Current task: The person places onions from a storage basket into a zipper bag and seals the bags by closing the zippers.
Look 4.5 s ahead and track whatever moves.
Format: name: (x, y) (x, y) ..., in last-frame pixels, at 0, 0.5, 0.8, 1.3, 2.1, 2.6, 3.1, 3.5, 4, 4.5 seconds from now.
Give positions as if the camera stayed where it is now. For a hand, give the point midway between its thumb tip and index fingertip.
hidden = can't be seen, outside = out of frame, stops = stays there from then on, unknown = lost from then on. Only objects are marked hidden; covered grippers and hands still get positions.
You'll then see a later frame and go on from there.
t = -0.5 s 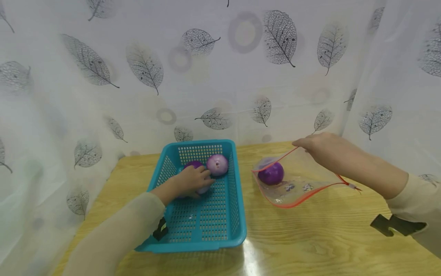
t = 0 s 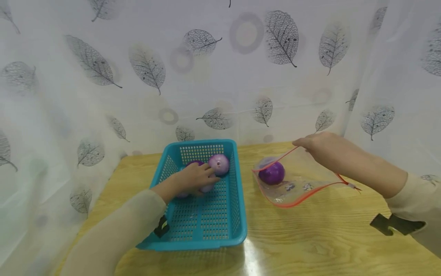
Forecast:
clear zipper bag with orange zip: (296, 179) (296, 178) (295, 178) (296, 179) (295, 177) (297, 178) (311, 175) (315, 173) (316, 173) (299, 193)
light purple onion: (205, 184) (213, 181) (217, 180) (223, 179) (234, 180) (253, 181) (284, 187) (294, 191) (297, 187) (307, 172)
left hand: (212, 189) (220, 188) (223, 187) (230, 188) (242, 190) (261, 195) (291, 199) (302, 204) (303, 193) (307, 186)

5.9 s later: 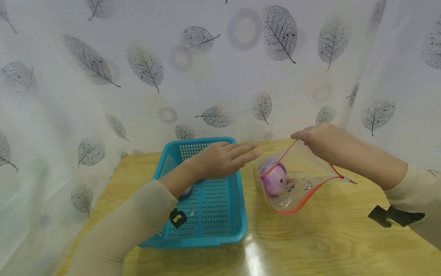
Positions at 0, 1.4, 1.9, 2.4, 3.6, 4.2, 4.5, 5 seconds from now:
purple and white onion: (185, 189) (185, 189) (178, 185) (180, 187) (192, 172) (208, 167) (216, 164) (227, 152)
left hand: (251, 158) (206, 176) (193, 182) (186, 192) (196, 177) (214, 170) (222, 167) (235, 153)

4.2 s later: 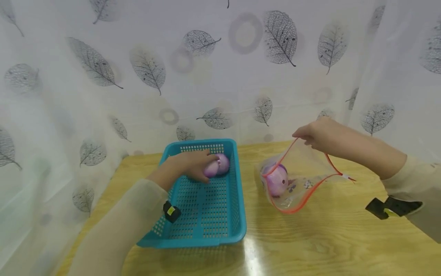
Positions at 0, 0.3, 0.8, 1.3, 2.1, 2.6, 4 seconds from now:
purple and white onion: (209, 167) (217, 165) (227, 153) (248, 148) (299, 165) (297, 167) (295, 177)
left hand: (214, 171) (222, 168) (235, 154) (256, 147) (306, 166) (303, 159) (224, 127)
right hand: (299, 141) (296, 142) (294, 140) (294, 136) (292, 135) stops

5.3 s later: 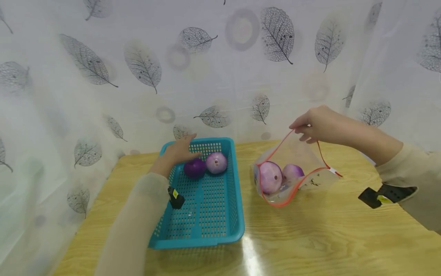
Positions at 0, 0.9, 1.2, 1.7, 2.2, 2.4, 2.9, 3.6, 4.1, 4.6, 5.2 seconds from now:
dark purple onion: (195, 168) (196, 167) (196, 168) (196, 171) (197, 174) (197, 174) (198, 177) (200, 173) (203, 175) (209, 173) (219, 168)
left hand: (199, 143) (199, 162) (199, 165) (201, 169) (201, 173) (202, 176) (203, 180) (205, 177) (208, 178) (213, 176) (225, 172)

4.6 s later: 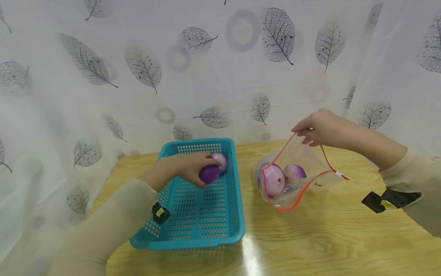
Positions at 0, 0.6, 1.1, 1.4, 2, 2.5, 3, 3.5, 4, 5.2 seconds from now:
dark purple onion: (209, 173) (219, 169) (235, 161) (247, 150) (286, 159) (296, 167) stops
left hand: (213, 177) (226, 173) (244, 166) (256, 156) (296, 167) (293, 161) (267, 151) (249, 143) (234, 140) (224, 157)

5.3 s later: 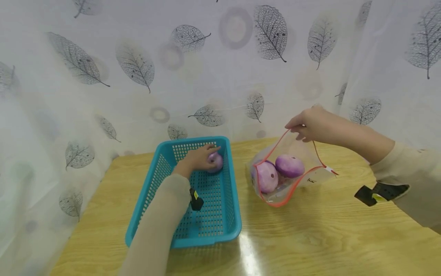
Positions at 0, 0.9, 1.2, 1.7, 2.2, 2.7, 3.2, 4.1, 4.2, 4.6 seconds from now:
light purple onion: (214, 163) (212, 171) (211, 172) (211, 175) (207, 174) (207, 173) (210, 172) (215, 164) (215, 163) (219, 156)
left hand: (219, 156) (219, 173) (216, 175) (215, 178) (210, 176) (210, 176) (213, 175) (219, 167) (221, 165) (227, 161)

